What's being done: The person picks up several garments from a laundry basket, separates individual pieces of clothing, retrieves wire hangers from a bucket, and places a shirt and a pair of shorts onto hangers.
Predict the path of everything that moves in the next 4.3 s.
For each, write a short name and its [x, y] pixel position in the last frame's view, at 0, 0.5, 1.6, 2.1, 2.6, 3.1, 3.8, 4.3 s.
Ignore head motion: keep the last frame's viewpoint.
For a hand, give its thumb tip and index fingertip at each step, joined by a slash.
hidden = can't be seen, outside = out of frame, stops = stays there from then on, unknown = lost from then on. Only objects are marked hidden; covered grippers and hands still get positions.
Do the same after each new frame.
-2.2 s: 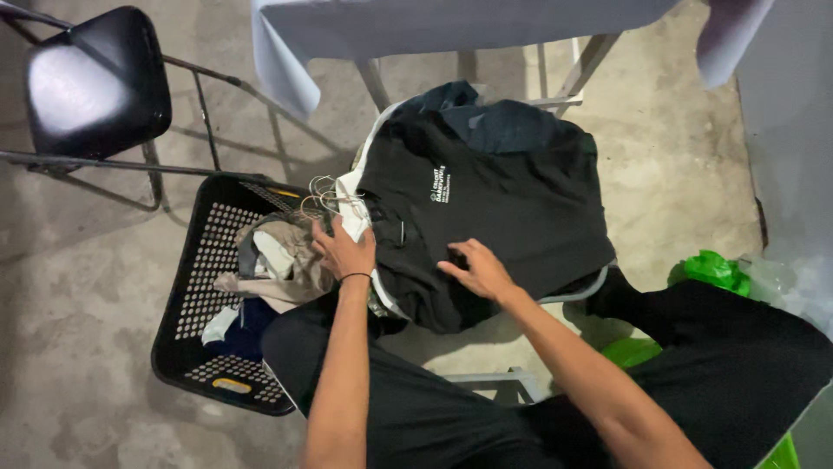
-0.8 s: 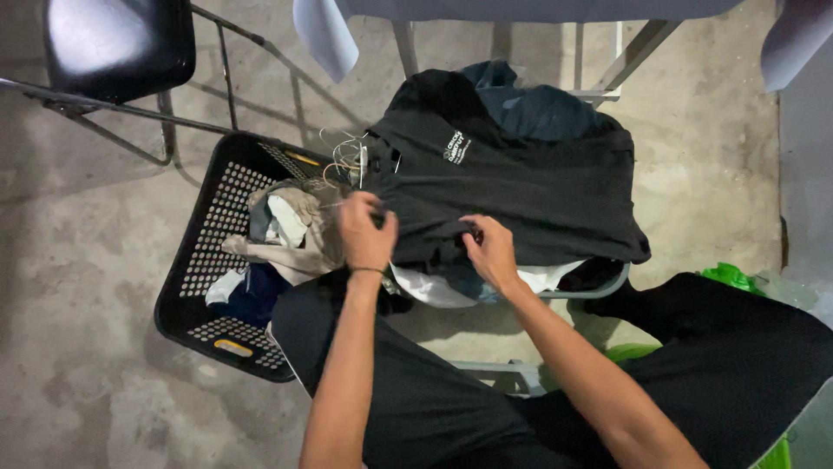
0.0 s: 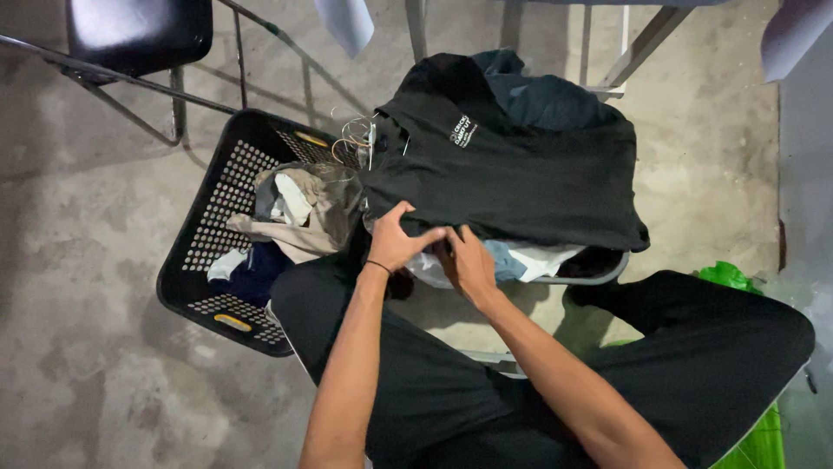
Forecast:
black T-shirt with white logo: [501, 176] [498, 177] [501, 176] [503, 174] [500, 209] [496, 202] stops
left hand: [434, 233]/[411, 216] [416, 233]/[413, 224] [424, 273]/[424, 261] [453, 177]/[448, 155] [466, 110]/[462, 75] [459, 132]/[459, 115] [468, 103]/[467, 78] [481, 116]/[475, 108]
right hand: [441, 250]/[445, 233] [465, 240]/[475, 242] [477, 271]/[466, 259] [501, 192]/[496, 178] [479, 150]/[489, 124] [472, 115]/[472, 104] [528, 88]/[530, 82] [527, 104]/[534, 98]

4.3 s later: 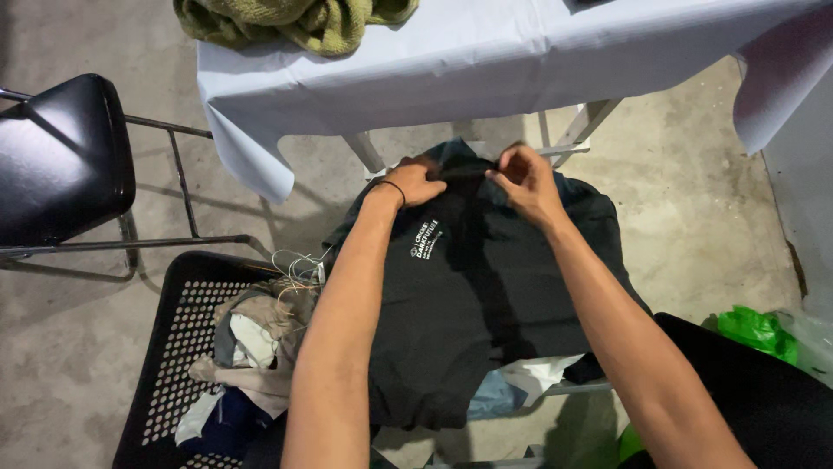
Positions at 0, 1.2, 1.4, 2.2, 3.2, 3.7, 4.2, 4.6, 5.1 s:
black T-shirt with white logo: [475, 284] [475, 259] [477, 258] [462, 245] [437, 242] stops
navy blue shorts: [232, 425] [232, 425] [232, 425] [232, 425] [232, 425] [275, 369] [151, 399] [164, 381] [148, 366]
left hand: [443, 187]/[435, 177] [457, 297]/[434, 224] [459, 295]/[437, 222] [419, 286]/[406, 249] [193, 376]/[150, 373] [273, 356]/[265, 355] [146, 396]/[145, 390] [248, 378]/[187, 390] [155, 377]/[134, 361]
right hand: [489, 175]/[495, 168] [518, 286]/[530, 251] [551, 283]/[569, 250] [485, 287]/[490, 258] [221, 353]/[187, 339] [258, 354]/[241, 346] [209, 374]/[186, 362] [172, 354]/[157, 350] [218, 374]/[173, 322]

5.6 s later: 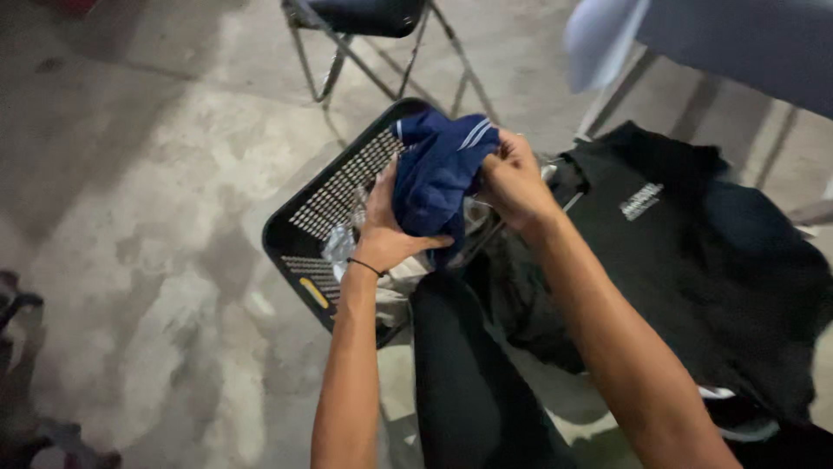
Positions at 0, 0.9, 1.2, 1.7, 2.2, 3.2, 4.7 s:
navy blue shorts: [439, 176] [769, 291] [744, 315] [707, 326] [685, 317] [684, 344] [705, 336]
left hand: [447, 239]/[392, 155] [693, 268]/[710, 239] [655, 282]/[670, 257] [616, 310]/[651, 293] [576, 293]/[604, 261] [633, 268]/[647, 300] [683, 338]/[698, 322]
right hand: [472, 155]/[463, 151] outside [830, 365]/outside [751, 377]/[741, 334] [738, 381]/[766, 348] [749, 350]/[713, 348] [722, 347]/[738, 313]

